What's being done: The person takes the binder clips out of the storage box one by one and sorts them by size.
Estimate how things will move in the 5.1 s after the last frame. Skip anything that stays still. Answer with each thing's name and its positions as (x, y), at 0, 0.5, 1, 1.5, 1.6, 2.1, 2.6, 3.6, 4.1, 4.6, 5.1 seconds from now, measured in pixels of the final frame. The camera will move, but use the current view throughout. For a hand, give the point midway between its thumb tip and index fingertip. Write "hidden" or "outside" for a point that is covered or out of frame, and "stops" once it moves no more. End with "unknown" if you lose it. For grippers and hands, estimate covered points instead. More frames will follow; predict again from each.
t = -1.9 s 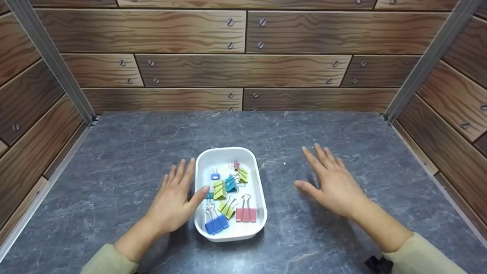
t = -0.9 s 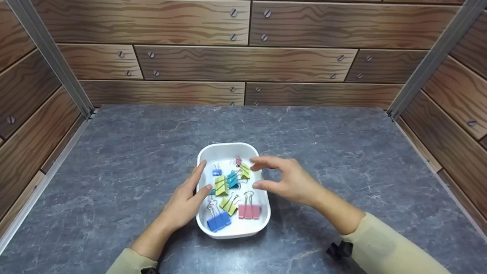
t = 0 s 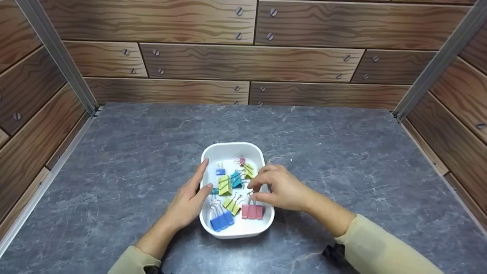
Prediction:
large pink binder clip: (253, 211) (252, 210) (251, 202) (271, 175) (278, 171) (287, 157) (283, 155) stops
right hand: (257, 196) (256, 197) (257, 189) (282, 163) (289, 158) (297, 146) (290, 144) (286, 141) (288, 139) (281, 135) (240, 171)

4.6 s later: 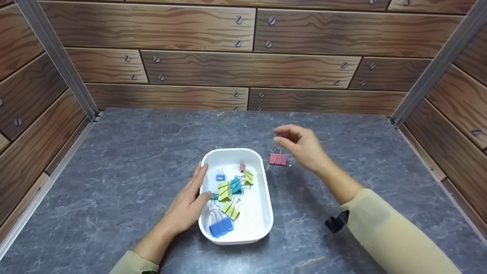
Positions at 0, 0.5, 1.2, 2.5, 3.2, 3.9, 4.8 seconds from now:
large blue binder clip: (221, 227) (221, 227) (221, 227) (221, 226) (220, 223) (250, 188) (303, 153)
right hand: (280, 141) (239, 176) (228, 197) (226, 212) (227, 214) (261, 176) (314, 142)

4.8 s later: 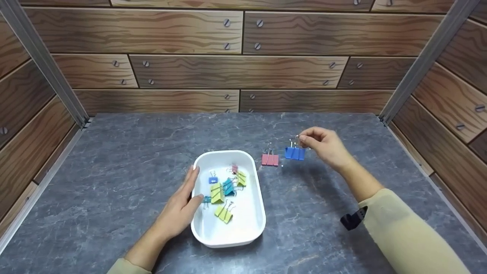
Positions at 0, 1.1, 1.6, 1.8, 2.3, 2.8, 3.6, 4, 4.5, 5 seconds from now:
right hand: (305, 142) (302, 149) (303, 150) (302, 150) (301, 150) (307, 145) (280, 139) (251, 158) (234, 174) (232, 185)

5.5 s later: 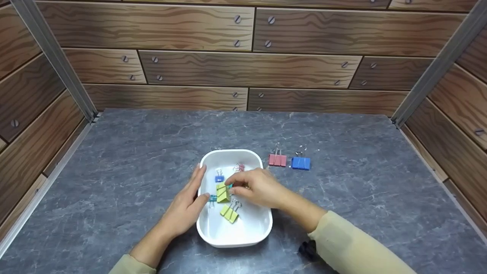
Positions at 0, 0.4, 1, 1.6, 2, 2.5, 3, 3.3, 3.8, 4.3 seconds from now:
large yellow binder clip: (223, 193) (222, 192) (224, 194) (230, 185) (249, 171) (286, 151) (317, 148) (326, 151) (327, 158) (327, 162)
right hand: (236, 190) (235, 192) (236, 191) (242, 179) (260, 161) (297, 142) (324, 138) (331, 140) (333, 148) (331, 152)

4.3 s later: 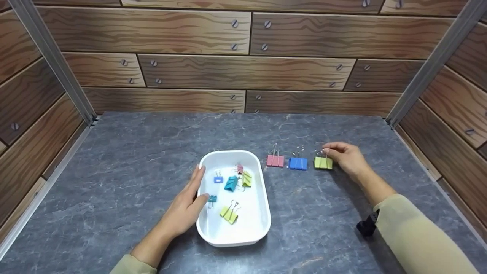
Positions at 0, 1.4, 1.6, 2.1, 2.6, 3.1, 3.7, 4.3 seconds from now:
right hand: (328, 152) (331, 136) (313, 136) (254, 171) (239, 196) (239, 205) stops

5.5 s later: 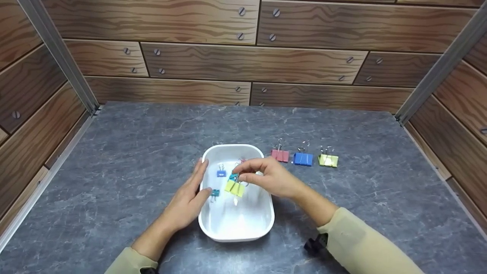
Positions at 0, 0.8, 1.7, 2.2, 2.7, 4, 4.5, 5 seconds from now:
medium yellow binder clip: (235, 188) (262, 168) (289, 166) (288, 175) (284, 177) stops
right hand: (243, 179) (269, 158) (293, 156) (291, 165) (287, 167) (294, 161) (281, 152) (249, 159)

